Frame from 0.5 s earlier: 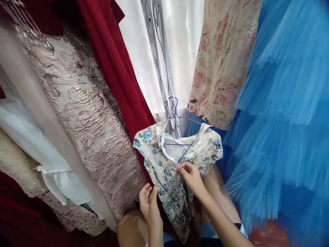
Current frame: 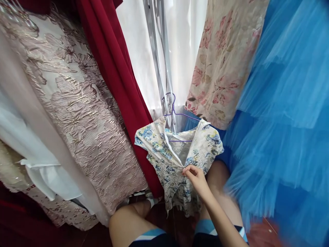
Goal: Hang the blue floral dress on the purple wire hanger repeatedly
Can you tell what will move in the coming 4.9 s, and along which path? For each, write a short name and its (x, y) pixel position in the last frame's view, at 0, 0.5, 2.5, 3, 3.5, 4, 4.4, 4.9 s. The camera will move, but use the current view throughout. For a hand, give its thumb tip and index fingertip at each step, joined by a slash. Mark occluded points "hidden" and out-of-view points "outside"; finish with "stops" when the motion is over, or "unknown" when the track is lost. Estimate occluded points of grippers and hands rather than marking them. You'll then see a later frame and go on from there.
blue floral dress: (179, 163) (180, 162) (178, 153) (175, 153) (168, 141) (179, 157) (176, 143) (178, 150)
left hand: (166, 222)/(174, 204) outside/(191, 238) unknown
right hand: (183, 169)/(184, 174) (185, 170)/(185, 174) (180, 137)/(181, 141) (180, 141)/(181, 145) (180, 139)/(182, 143) (181, 135)/(184, 139) (181, 141)/(185, 145) (185, 162)/(188, 166)

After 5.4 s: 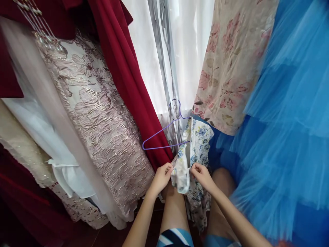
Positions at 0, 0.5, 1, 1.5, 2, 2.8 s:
blue floral dress: (194, 161) (197, 155) (200, 160) (211, 179) (191, 174) (179, 174)
left hand: (173, 169)/(174, 171) (191, 155)/(194, 155) (197, 160)/(197, 159) (202, 171)/(203, 165) (156, 171)/(159, 173) (159, 128)/(163, 128)
right hand: (193, 171)/(194, 174) (193, 168)/(187, 159) (193, 150)/(193, 153) (199, 155)/(204, 162) unknown

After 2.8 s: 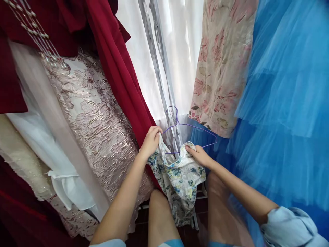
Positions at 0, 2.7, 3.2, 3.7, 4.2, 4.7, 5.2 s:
blue floral dress: (179, 178) hidden (174, 171) (172, 170) (169, 169) (175, 167) (174, 165)
right hand: (187, 146)/(194, 154) (194, 152)/(188, 149) (196, 172)/(192, 175) (184, 178)/(184, 172) (178, 178)/(180, 182) (182, 183)/(185, 190) (175, 148)/(178, 155)

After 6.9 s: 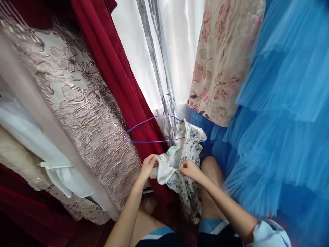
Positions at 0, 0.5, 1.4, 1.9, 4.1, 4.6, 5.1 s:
blue floral dress: (185, 161) (189, 185) (182, 166) (170, 155) hidden hidden (175, 162)
purple wire hanger: (163, 126) (163, 126) (163, 126) (163, 126) hidden hidden (176, 121)
left hand: (157, 154)/(157, 159) (181, 160)/(184, 160) (154, 165)/(156, 169) (130, 132)/(134, 129) unknown
right hand: (180, 170)/(181, 171) (183, 161)/(182, 164) (188, 114)/(190, 116) (187, 122)/(189, 123) (202, 178)/(195, 178) (196, 179)/(191, 182) (182, 175)/(182, 169)

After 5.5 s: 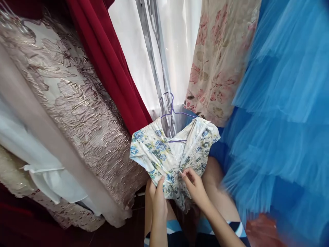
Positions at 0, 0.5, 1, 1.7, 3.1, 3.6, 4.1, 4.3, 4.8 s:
blue floral dress: (174, 161) (175, 159) (178, 157) (178, 153) (184, 150) (178, 157) stops
left hand: (164, 176)/(159, 169) (172, 176)/(167, 168) (187, 182)/(193, 176) (188, 177)/(193, 177) (176, 124)/(178, 122) (172, 133)/(178, 126) (173, 132)/(178, 125) (175, 133)/(180, 127) (175, 131)/(181, 130)
right hand: (182, 173)/(182, 178) (186, 171)/(186, 175) (190, 178)/(193, 183) (191, 180)/(191, 176) (195, 171)/(193, 169) (175, 132)/(175, 137) (178, 134)/(178, 136) (178, 133)/(178, 136) (177, 133)/(181, 137)

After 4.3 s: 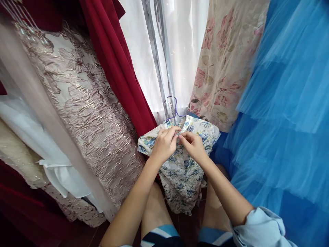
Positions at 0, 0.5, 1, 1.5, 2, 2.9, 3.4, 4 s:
blue floral dress: (180, 163) (178, 163) (173, 149) (180, 159) (190, 155) (193, 163) (190, 192) (197, 186)
purple wire hanger: (176, 115) (176, 115) (176, 115) (176, 115) (176, 115) (172, 129) (175, 126) (175, 126)
left hand: (176, 137)/(181, 131) (176, 135)/(182, 135) (145, 125)/(144, 121) (144, 155)/(144, 152) (170, 171)/(178, 168) (165, 145)/(175, 147) (174, 161)/(182, 164) (189, 227)/(186, 189)
right hand: (179, 138)/(179, 141) (179, 138)/(182, 142) (181, 159)/(186, 163) (189, 168)/(194, 172) (187, 170)/(185, 164) (189, 143)/(189, 147) (183, 168)/(178, 169) (193, 151)/(188, 147)

